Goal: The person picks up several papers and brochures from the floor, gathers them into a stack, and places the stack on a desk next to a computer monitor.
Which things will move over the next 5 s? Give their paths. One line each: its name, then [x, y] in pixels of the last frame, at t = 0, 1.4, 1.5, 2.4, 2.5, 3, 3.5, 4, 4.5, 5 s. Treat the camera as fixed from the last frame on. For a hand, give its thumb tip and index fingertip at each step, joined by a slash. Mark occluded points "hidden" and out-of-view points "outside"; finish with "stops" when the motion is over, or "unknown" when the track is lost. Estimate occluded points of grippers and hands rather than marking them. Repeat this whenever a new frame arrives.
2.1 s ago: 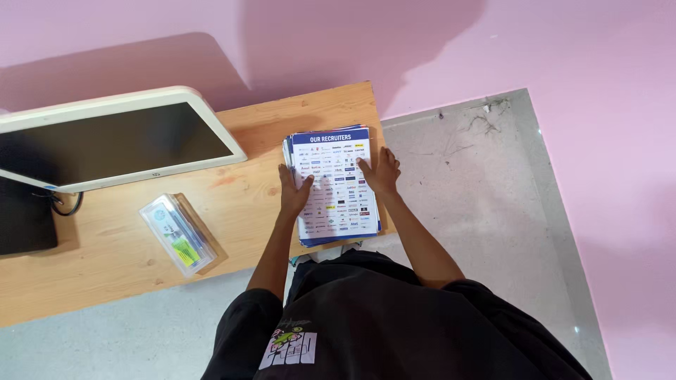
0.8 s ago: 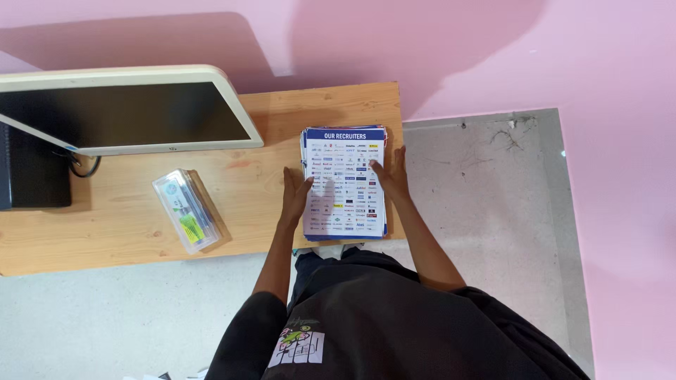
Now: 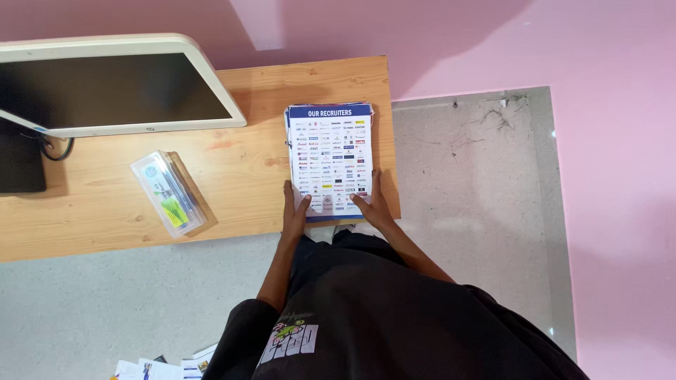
left hand: [308, 195]/[287, 182] [223, 292]/[194, 277] [200, 318]/[167, 309] outside outside outside outside outside outside outside
right hand: [351, 197]/[377, 171] [248, 271]/[248, 244] [219, 296]/[207, 271] outside outside outside outside outside outside outside

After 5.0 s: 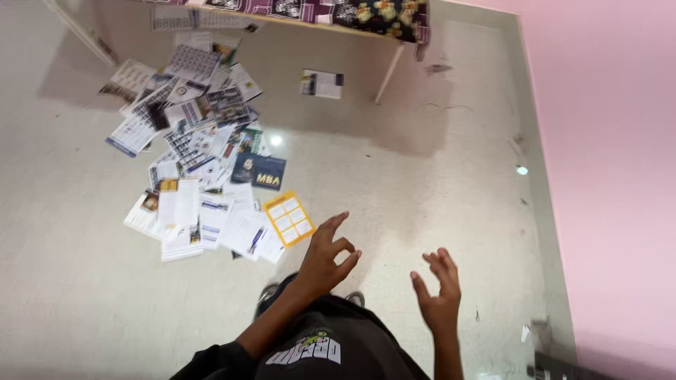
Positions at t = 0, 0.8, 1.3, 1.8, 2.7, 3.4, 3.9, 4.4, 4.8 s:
left hand: [358, 254]/[350, 252] [369, 114]/[364, 113] [346, 97]/[340, 98] [345, 119]/[339, 122] [326, 117]/[321, 124] [316, 176]/[310, 182] [279, 195]/[270, 203] [290, 218]/[281, 228] [295, 225]/[299, 244]
right hand: [413, 270]/[424, 254] [401, 128]/[399, 111] [376, 76]/[362, 67] [347, 69]/[330, 62] [287, 65]/[268, 65] [284, 118]/[264, 119] [288, 132]/[266, 133] [289, 177]/[273, 177] [287, 202]/[277, 192]

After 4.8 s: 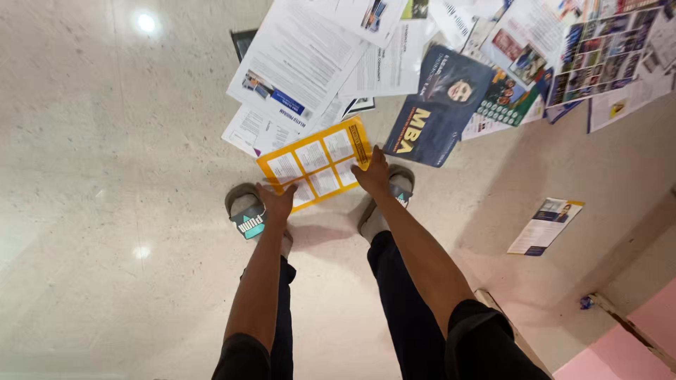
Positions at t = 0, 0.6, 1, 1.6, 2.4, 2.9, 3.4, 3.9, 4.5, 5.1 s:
yellow testimonials brochure: [317, 165] [325, 177] [340, 228] [324, 219] [262, 200] [187, 192] [196, 213] [229, 212] [264, 106] [257, 122]
white 'Related Program' sheet with blue banner: [296, 61] [296, 61] [296, 61] [296, 61] [296, 61] [297, 58] [316, 96] [302, 218] [306, 201] [308, 212]
left hand: [298, 180]/[258, 177] [298, 194]/[295, 190] [316, 254]/[313, 242] [293, 232]/[292, 218] [250, 228]/[239, 215] [188, 232]/[169, 220] [195, 244]/[175, 229] [273, 231]/[266, 211] [288, 221]/[280, 204] [284, 222]/[277, 204]
right hand: [350, 165]/[375, 142] [351, 175]/[379, 162] [364, 229]/[364, 217] [362, 235]/[358, 217] [366, 208]/[362, 199] [294, 99]/[323, 108] [337, 138]/[343, 128] [364, 235]/[360, 203] [364, 212]/[367, 187] [365, 216]/[365, 202]

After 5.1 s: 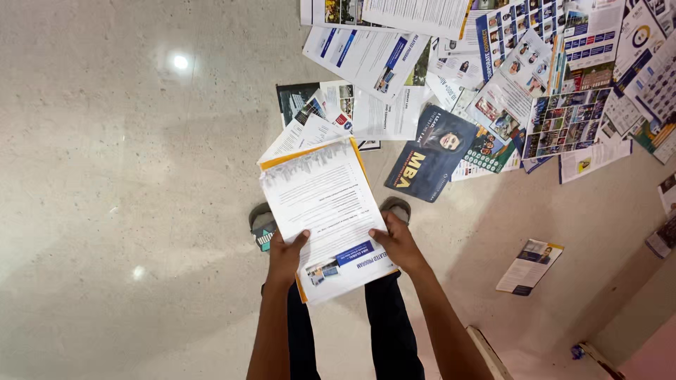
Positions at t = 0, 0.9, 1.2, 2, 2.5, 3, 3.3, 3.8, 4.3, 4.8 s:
yellow testimonials brochure: [296, 154] [221, 176] [213, 176] [214, 185] [237, 179] [274, 175] [245, 194] [217, 179] [217, 186] [203, 199]
white 'Related Program' sheet with blue banner: [330, 222] [264, 214] [252, 206] [254, 217] [272, 216] [295, 172] [266, 181] [243, 164] [243, 173] [226, 187]
white list sheet with purple corner: [320, 132] [322, 152] [321, 152] [319, 157] [378, 180] [313, 227] [296, 227] [273, 212] [275, 217] [266, 224]
white brochure with building photos and crest: [301, 118] [301, 118] [301, 118] [301, 118] [301, 118] [301, 118] [301, 118] [307, 146] stops
left hand: [308, 230]/[303, 217] [252, 239]/[246, 226] [241, 237]/[238, 226] [244, 245]/[240, 236] [263, 241]/[257, 231] [301, 237]/[295, 228] [289, 243]/[282, 235] [266, 231]/[258, 225] [268, 236]/[257, 229] [260, 243]/[249, 235]
right hand: [370, 231]/[371, 220] [341, 176]/[350, 177] [332, 165]/[353, 167] [335, 169]/[343, 175] [405, 194]/[404, 186] [345, 211]/[342, 205] [353, 184]/[354, 188] [328, 165]/[347, 166] [327, 156]/[346, 167] [338, 169]/[343, 169]

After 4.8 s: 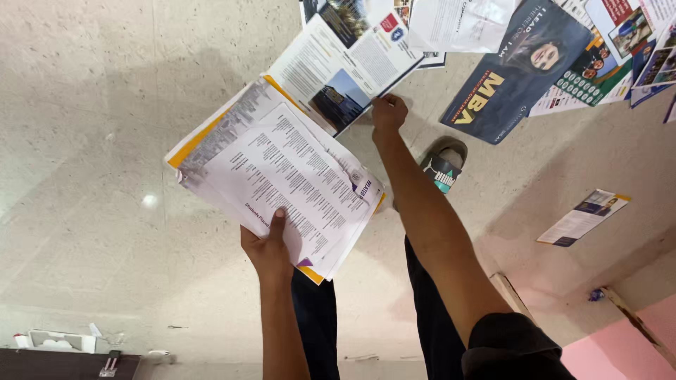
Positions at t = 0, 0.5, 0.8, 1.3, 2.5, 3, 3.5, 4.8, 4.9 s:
white brochure with building photos and crest: [343, 61] [338, 63] [347, 71] [432, 154] [650, 340] outside outside outside outside
left hand: [280, 210]/[263, 197] [281, 210]/[264, 197] [279, 213]/[263, 200] [286, 219]/[267, 201] [526, 320]/[505, 279] [566, 330]/[539, 289] [592, 288]/[569, 255] outside outside
right hand: [375, 97]/[382, 96] [365, 99]/[365, 105] [378, 103]/[379, 101] [440, 164]/[445, 155] [603, 281]/[572, 234] outside/[645, 273] outside outside outside

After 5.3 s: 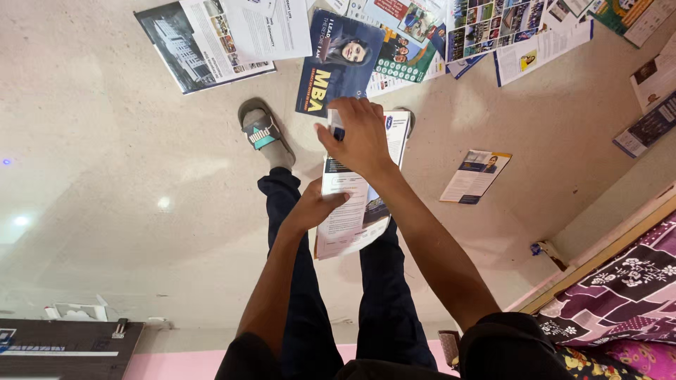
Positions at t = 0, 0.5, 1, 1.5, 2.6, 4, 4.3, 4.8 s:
white brochure with building photos and crest: [359, 190] [353, 189] [341, 180] [327, 155] [274, 118] hidden hidden hidden
dark blue MBA brochure: [339, 62] [339, 62] [339, 62] [339, 62] [379, 66] [302, 124] [224, 102] [198, 89]
left hand: [348, 197]/[351, 184] [344, 202]/[349, 190] [317, 193]/[320, 177] [308, 175]/[303, 159] [271, 155]/[266, 144] [294, 152]/[294, 149] [233, 138]/[230, 136] [213, 130]/[210, 129]
right hand: [319, 129]/[332, 109] [330, 141]/[331, 128] [378, 169]/[373, 157] [354, 149]/[350, 135] [386, 94]/[393, 87] [351, 127]/[352, 118] [315, 62]/[325, 64] [296, 23]/[312, 20]

